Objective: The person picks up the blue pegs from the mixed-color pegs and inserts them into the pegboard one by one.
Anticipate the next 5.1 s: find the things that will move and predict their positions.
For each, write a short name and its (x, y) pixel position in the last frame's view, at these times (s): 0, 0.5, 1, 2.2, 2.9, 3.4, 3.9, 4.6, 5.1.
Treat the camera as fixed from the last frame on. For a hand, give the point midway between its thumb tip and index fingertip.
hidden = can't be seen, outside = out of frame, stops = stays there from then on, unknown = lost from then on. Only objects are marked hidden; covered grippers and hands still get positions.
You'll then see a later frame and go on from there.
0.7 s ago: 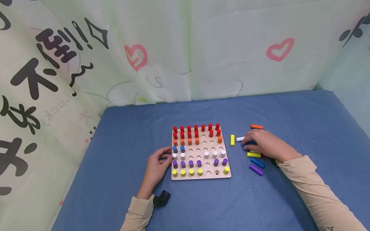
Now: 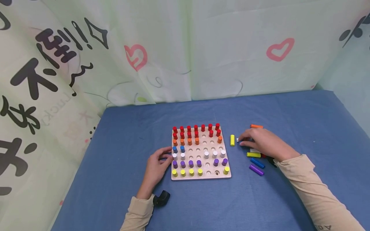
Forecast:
blue peg: (243, 141) (239, 139) (234, 137) (221, 136) (214, 136) (208, 138) (203, 138) (197, 141) (193, 143)
right hand: (243, 143) (240, 142) (237, 140) (224, 137) (216, 137) (211, 137) (206, 136) (200, 139) (195, 141)

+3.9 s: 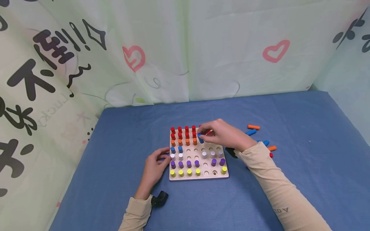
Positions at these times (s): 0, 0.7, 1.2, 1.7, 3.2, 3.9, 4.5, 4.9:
blue peg: (201, 138) (195, 142) (191, 143) (188, 146) (187, 149) stops
right hand: (203, 136) (198, 140) (193, 142) (190, 144) (190, 149) (192, 148) (201, 145) (208, 143)

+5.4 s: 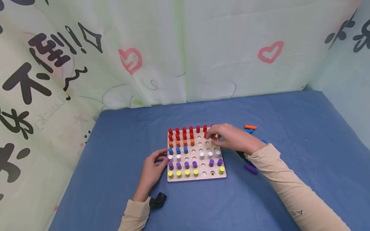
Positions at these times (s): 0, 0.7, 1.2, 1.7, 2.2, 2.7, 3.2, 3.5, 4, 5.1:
blue peg: (250, 132) (250, 132) (250, 132) (250, 132) (250, 132) (250, 132) (250, 132) (248, 134) (246, 134) (236, 130)
right hand: (213, 141) (225, 137) (232, 137) (238, 135) (242, 134) (246, 134) (249, 135) (249, 136) (248, 135) (237, 133)

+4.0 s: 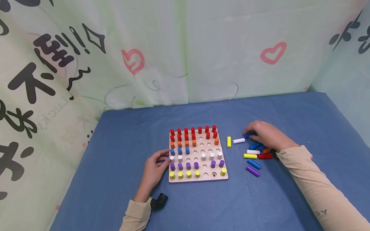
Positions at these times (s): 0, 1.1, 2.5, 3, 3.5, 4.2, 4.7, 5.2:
blue peg: (249, 135) (238, 131) (216, 137) (207, 140) (201, 142) (197, 146) (194, 147) (194, 149)
right hand: (250, 137) (239, 134) (217, 142) (210, 142) (204, 145) (199, 149) (197, 150) (197, 151)

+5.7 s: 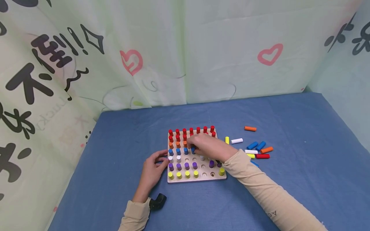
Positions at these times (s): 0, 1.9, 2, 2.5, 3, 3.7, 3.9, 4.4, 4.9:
blue peg: (255, 164) (255, 164) (255, 164) (255, 164) (255, 164) (255, 164) (255, 164) (255, 164) (248, 161)
right hand: (196, 151) (225, 144) (226, 144) (236, 146) (242, 149) (247, 155) (249, 157) (251, 160) (250, 161)

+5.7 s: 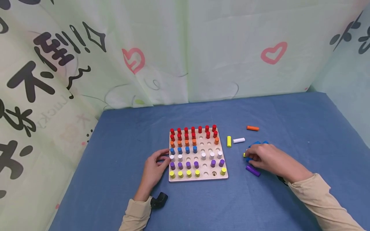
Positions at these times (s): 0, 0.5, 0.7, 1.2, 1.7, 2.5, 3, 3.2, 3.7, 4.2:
blue peg: (249, 160) (247, 157) (245, 156) (239, 151) (232, 148) (221, 145) (216, 144) (213, 144) (208, 143) (205, 145)
right hand: (252, 159) (249, 157) (247, 156) (241, 153) (235, 149) (224, 146) (218, 145) (217, 145) (212, 144) (208, 144)

